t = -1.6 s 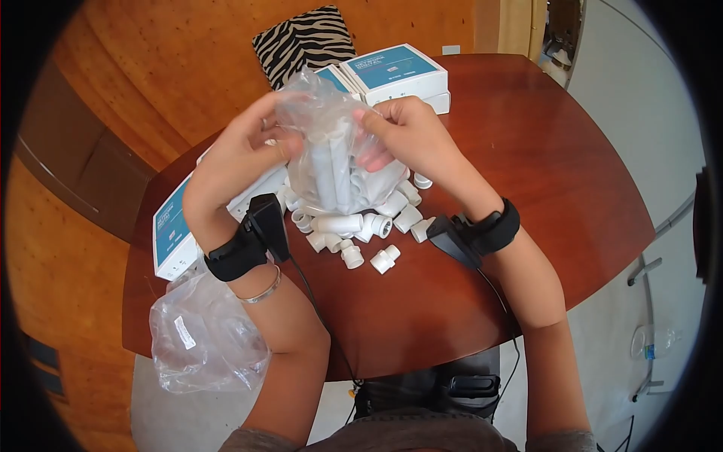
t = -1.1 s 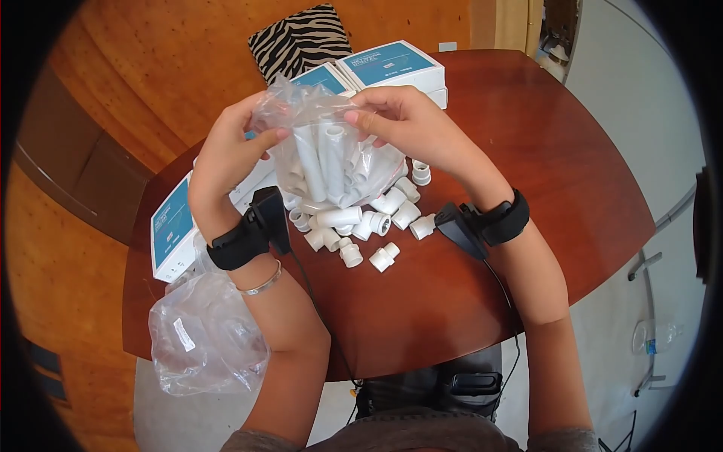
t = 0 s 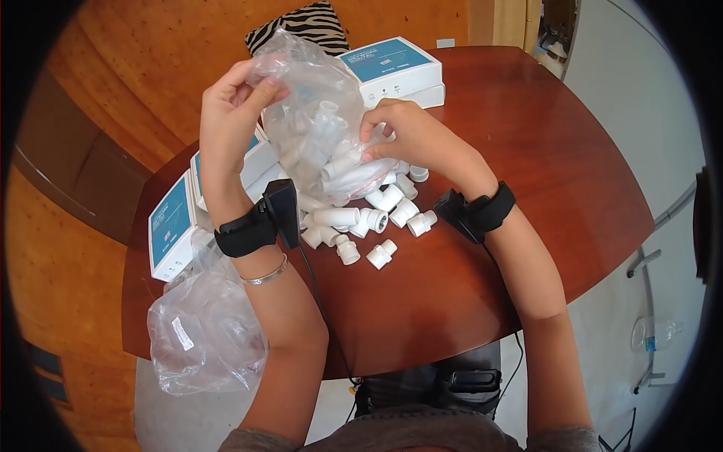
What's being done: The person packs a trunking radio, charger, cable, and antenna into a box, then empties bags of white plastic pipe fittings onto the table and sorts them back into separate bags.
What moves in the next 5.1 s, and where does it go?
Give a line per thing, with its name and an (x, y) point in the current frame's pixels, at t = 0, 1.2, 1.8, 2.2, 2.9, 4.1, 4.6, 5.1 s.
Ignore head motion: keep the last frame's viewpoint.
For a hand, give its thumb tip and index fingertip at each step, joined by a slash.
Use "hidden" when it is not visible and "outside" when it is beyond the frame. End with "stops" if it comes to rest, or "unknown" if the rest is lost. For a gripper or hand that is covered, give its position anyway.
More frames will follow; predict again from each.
clear zip bag with red seal: (322, 124) (313, 107) (333, 117) (314, 102) (299, 106) (279, 102) (258, 97) (252, 97)
left hand: (275, 79)/(281, 62) (249, 89)/(257, 89) (320, 109)/(305, 98) (266, 82)/(266, 73) (240, 75)/(238, 70) (216, 89)/(211, 80) (196, 84)/(186, 80) (195, 91)/(180, 80)
right hand: (368, 163)/(369, 142) (368, 123)/(372, 126) (369, 127)/(376, 131) (375, 149)/(370, 127) (383, 170)/(357, 136) (452, 174)/(454, 176) (453, 202)/(446, 183) (452, 200)/(444, 183)

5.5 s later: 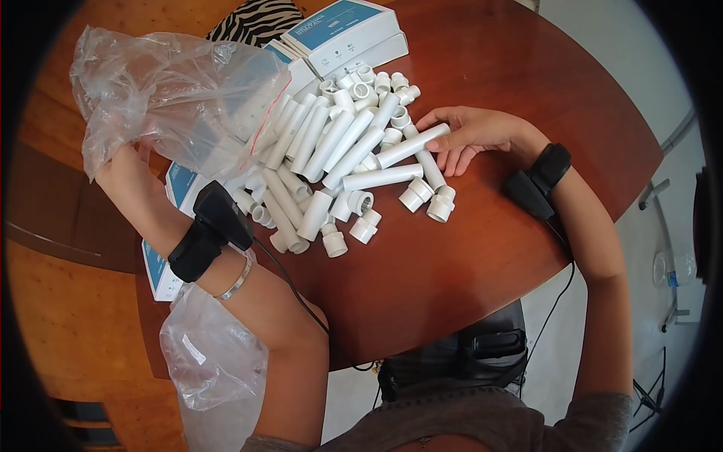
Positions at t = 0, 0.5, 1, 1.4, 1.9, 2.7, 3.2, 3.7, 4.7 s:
clear zip bag with red seal: (183, 102) (180, 100) (185, 91) (299, 53) (372, 57) (423, 58) (440, 107) (499, 131) (494, 239)
white plastic pipe: (413, 146) (407, 146) (401, 125) (414, 79) (446, 27) (462, 48) (466, 93) (471, 92) hidden
white plastic pipe: hidden hidden hidden hidden (393, 249) (393, 249) (393, 249) (393, 249) (359, 231)
left hand: (124, 118)/(108, 115) (121, 124)/(109, 117) (104, 108)/(112, 92) (170, 51)/(188, 34) (298, 73)/(279, 90) (311, 48)/(289, 26) (321, 82)/(326, 89) (425, 145)/(402, 85) (357, 263)/(347, 241)
right hand: (429, 147)/(421, 135) (424, 113)/(442, 148) (425, 104)/(436, 134) (441, 62)/(408, 83) (483, 36)/(434, 36) (488, 41)/(447, 55) (479, 55)/(435, 61) (487, 50)/(444, 54) (478, 284)/(416, 281)

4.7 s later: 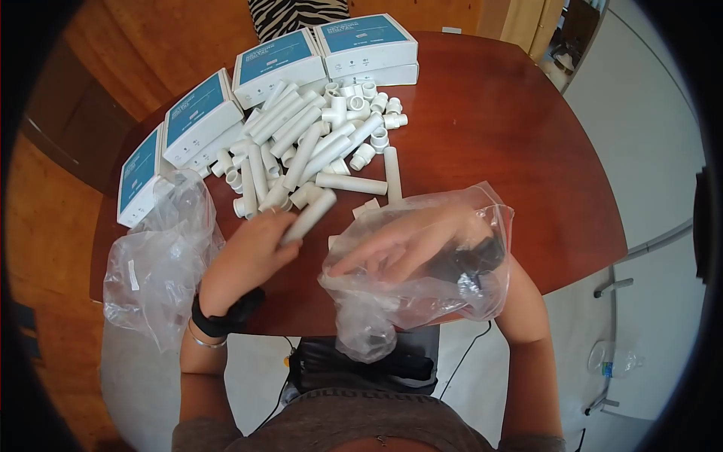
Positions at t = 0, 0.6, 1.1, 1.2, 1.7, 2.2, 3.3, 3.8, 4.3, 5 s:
clear zip bag with red seal: (412, 262) (384, 216) (340, 247) (341, 248) (357, 237) (353, 241) (340, 260) (338, 255) (342, 247) (339, 241)
white plastic pipe: (307, 219) (505, 332) (362, 191) (360, 195) (378, 224) (372, 221) hidden (370, 228) stops
white plastic pipe: (393, 175) (393, 175) (393, 175) (393, 175) (394, 164) (423, 120) (356, 216) (342, 235) (342, 225) (342, 225)
white plastic pipe: (303, 156) (303, 156) (303, 156) (303, 156) (303, 156) (303, 156) (303, 156) (310, 151) (319, 145) (357, 212)
white plastic pipe: hidden hidden hidden hidden (265, 158) (265, 158) hidden hidden hidden (255, 170)
left hand: (297, 244)/(295, 224) (442, 330)/(469, 307) (342, 214)/(347, 196) (339, 221)/(341, 207) (348, 252)/(343, 234) (346, 244)/(339, 237) (338, 249)/(338, 240) (295, 172)/(296, 163) (285, 163)/(289, 140) (258, 185)/(242, 154)
right hand: (385, 293)/(337, 274) (368, 247)/(350, 227) (365, 205)/(350, 201) (369, 200)/(353, 205) (392, 169)/(400, 146) (452, 106)/(452, 98) (370, 176)/(385, 185) (368, 215)/(362, 200) (369, 179)/(361, 163) (368, 171)/(355, 154)

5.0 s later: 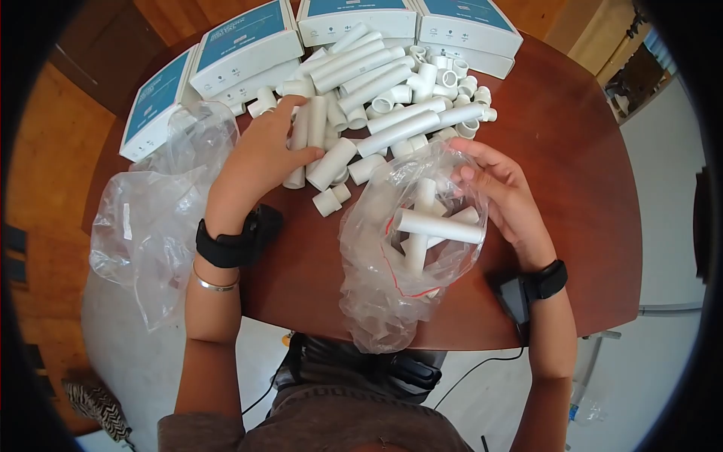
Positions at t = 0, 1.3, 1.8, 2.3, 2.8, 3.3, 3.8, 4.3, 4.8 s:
clear zip bag with red seal: (407, 243) (414, 250) (415, 253) (415, 253) (414, 253) (423, 262) (421, 275) (402, 256) (398, 259)
white plastic pipe: (316, 124) (447, 227) stops
white plastic pipe: (298, 145) (317, 200) (310, 222) (307, 248) (339, 152) (398, 249) (390, 246) stops
left hand: (312, 144)/(298, 99) (337, 208)/(338, 159) (321, 209)/(323, 153) (324, 212)/(317, 176) (281, 112)/(292, 97) (374, 262)/(402, 243) (378, 282)/(408, 253) (360, 214)/(377, 181) (353, 226)/(376, 173)

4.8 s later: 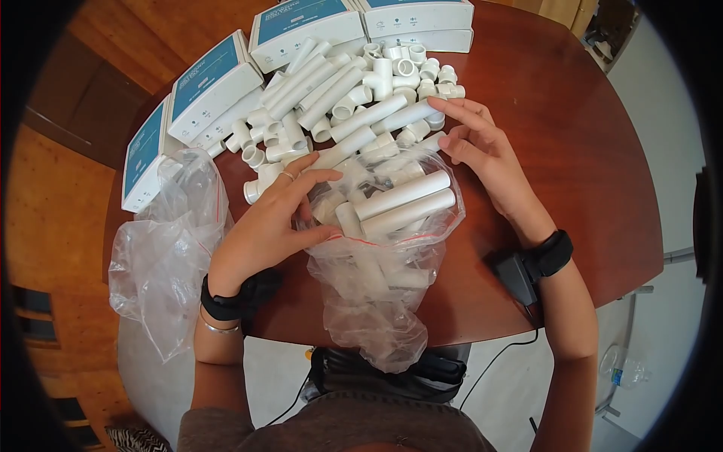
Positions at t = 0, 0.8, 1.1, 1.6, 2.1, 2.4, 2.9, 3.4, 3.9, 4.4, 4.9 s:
white plastic pipe: (404, 116) (402, 148) (397, 146) (396, 118) stops
white plastic pipe: (411, 156) (411, 156) (411, 156) (411, 156) (415, 160) (436, 131) (381, 210) (382, 193) (398, 206) stops
white plastic pipe: (341, 150) (341, 150) (341, 150) (341, 150) (341, 150) (341, 150) (341, 150) (341, 150) (334, 169) (374, 197) (366, 192)
left hand: (328, 233)/(339, 179) (326, 236)/(334, 174) (325, 236)/(333, 172) (326, 238)/(337, 183) (331, 238)/(329, 171) (327, 242)/(329, 176) (332, 240)/(330, 179) (331, 242)/(327, 178) (323, 226)/(330, 182) (337, 238)/(367, 198) (318, 244)/(354, 191)
right hand: (441, 147)/(431, 102) (441, 166)/(415, 130) (455, 148)/(422, 125) (437, 149)/(428, 121) (441, 169)/(436, 146) (462, 126)/(456, 108) (424, 200)/(409, 182) (420, 210)/(408, 172) (422, 226)/(400, 184) (423, 223)/(405, 176) (422, 221)/(397, 155)

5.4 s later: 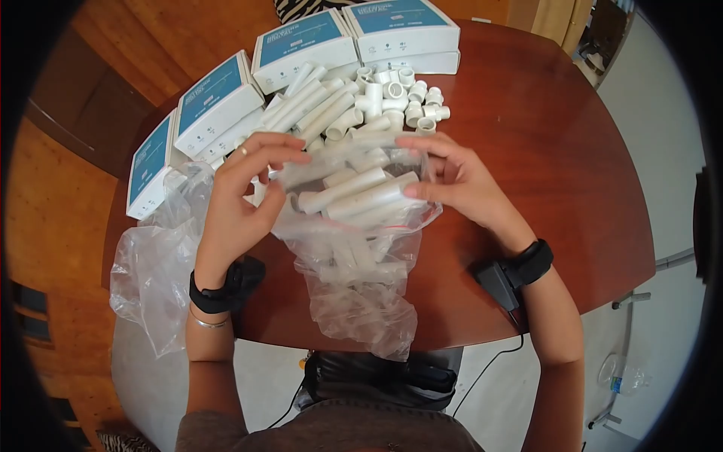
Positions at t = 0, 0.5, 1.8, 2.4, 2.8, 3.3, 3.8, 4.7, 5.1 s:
clear zip bag with red seal: (356, 243) (357, 237) (359, 250) (355, 245) (355, 246) (360, 262) (355, 239) stops
white plastic pipe: hidden (318, 92) (362, 205) (363, 216) stops
white plastic pipe: hidden hidden (288, 101) (299, 99) (301, 94) (410, 191) (360, 181) stops
bunch of white plastic pipes: hidden hidden (321, 108) (321, 108) (321, 108) (321, 108) (323, 107) (326, 107) (340, 123)
left hand: (276, 185)/(302, 157) (321, 119)/(311, 89) (375, 207)/(384, 182) (288, 121)/(285, 100) (296, 109)/(288, 92) (396, 207)/(399, 187) (338, 131)/(338, 108) (308, 136)/(308, 111) (311, 144)/(327, 115)
right hand: (408, 193)/(398, 146) (419, 165)/(403, 141) (415, 175)/(397, 146) (414, 175)/(398, 145) (414, 175)/(398, 146) (422, 186)/(398, 142) (409, 183)/(395, 145) unknown

